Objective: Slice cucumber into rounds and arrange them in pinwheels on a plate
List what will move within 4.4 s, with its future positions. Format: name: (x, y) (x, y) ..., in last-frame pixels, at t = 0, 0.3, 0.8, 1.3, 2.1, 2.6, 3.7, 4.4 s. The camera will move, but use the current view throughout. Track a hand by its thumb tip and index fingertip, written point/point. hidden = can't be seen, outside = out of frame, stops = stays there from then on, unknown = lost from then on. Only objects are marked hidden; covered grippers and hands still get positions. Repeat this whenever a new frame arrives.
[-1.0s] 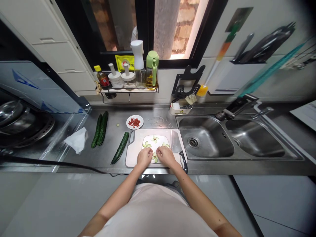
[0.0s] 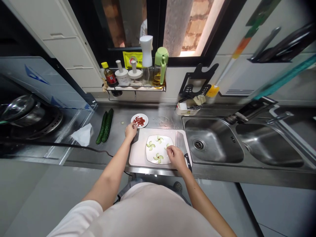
small red chili piece: hidden hidden hidden hidden (139, 122) (146, 124) (155, 135) (153, 139)
left hand: (136, 126)/(136, 125) (138, 126)/(140, 125) (142, 125)/(144, 124) (142, 125)/(143, 125) (141, 120)/(140, 120) (147, 123)/(145, 123) (156, 135)/(154, 135) (150, 136)/(150, 137)
right hand: (169, 150)/(167, 151) (170, 152)/(168, 153) (172, 153)/(170, 155) (171, 152)/(169, 153) (169, 151)/(167, 152) (165, 146)/(164, 147) (156, 134)/(156, 136) (154, 139)/(154, 140)

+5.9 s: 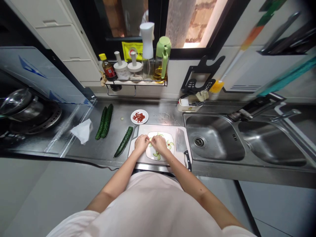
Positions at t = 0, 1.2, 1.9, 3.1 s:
left hand: (149, 141)/(149, 140) (149, 140)/(149, 139) (144, 144)/(143, 140) (149, 152)/(146, 146)
right hand: (152, 140)/(152, 142) (153, 140)/(153, 141) (171, 148)/(171, 146) (171, 153)/(173, 150)

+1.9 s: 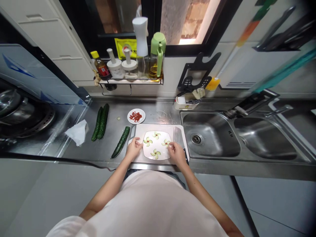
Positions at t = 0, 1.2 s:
left hand: (142, 144)/(140, 140) (146, 151)/(144, 145)

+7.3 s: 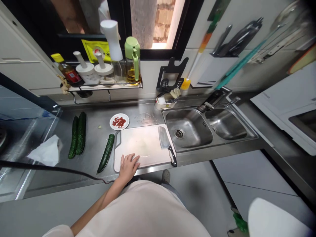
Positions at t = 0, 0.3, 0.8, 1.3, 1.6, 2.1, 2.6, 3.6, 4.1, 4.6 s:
empty white square plate: hidden hidden (208, 160) (169, 130) (157, 124) (148, 119) (145, 117) stops
left hand: (138, 162)/(140, 157) (138, 162)/(140, 157) (143, 157)/(144, 155) (159, 138)/(158, 138) (150, 131)/(148, 131) (142, 125)/(141, 125) (139, 124)/(138, 124) (138, 124)/(134, 121) (121, 135)/(119, 131) (114, 142)/(109, 135)

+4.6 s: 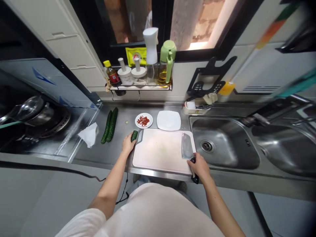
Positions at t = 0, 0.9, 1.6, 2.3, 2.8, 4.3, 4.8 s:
cucumber with a cut end: (129, 144) (146, 153) stops
black-handled cleaver: (189, 154) (191, 155) (173, 152) (168, 153) (169, 155) (168, 155) (169, 158)
left hand: (135, 139)/(133, 132) (155, 155)/(159, 146) (160, 152)/(162, 149) stops
right hand: (189, 160)/(194, 154) (191, 160)/(192, 159) (175, 158)/(175, 156) (173, 161)/(172, 158) (172, 164)/(172, 162) (172, 162)/(170, 161) (173, 166)/(171, 164)

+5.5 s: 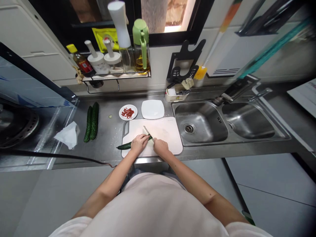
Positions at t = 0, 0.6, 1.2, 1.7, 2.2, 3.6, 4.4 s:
black-handled cleaver: (152, 138) (153, 140) (151, 138) (154, 142) (150, 136) (158, 142) (169, 142)
left hand: (148, 139)/(150, 136) (148, 139)/(150, 136) (148, 139)/(150, 136) (148, 139)/(150, 136) (148, 139)/(150, 136) (145, 135)/(145, 130) (156, 143)/(157, 137)
right hand: (157, 144)/(155, 142) (158, 146)/(156, 144) (156, 144)/(154, 142) (160, 149)/(158, 148) (154, 141)/(152, 139) (165, 148)/(163, 146) (166, 142)/(164, 137)

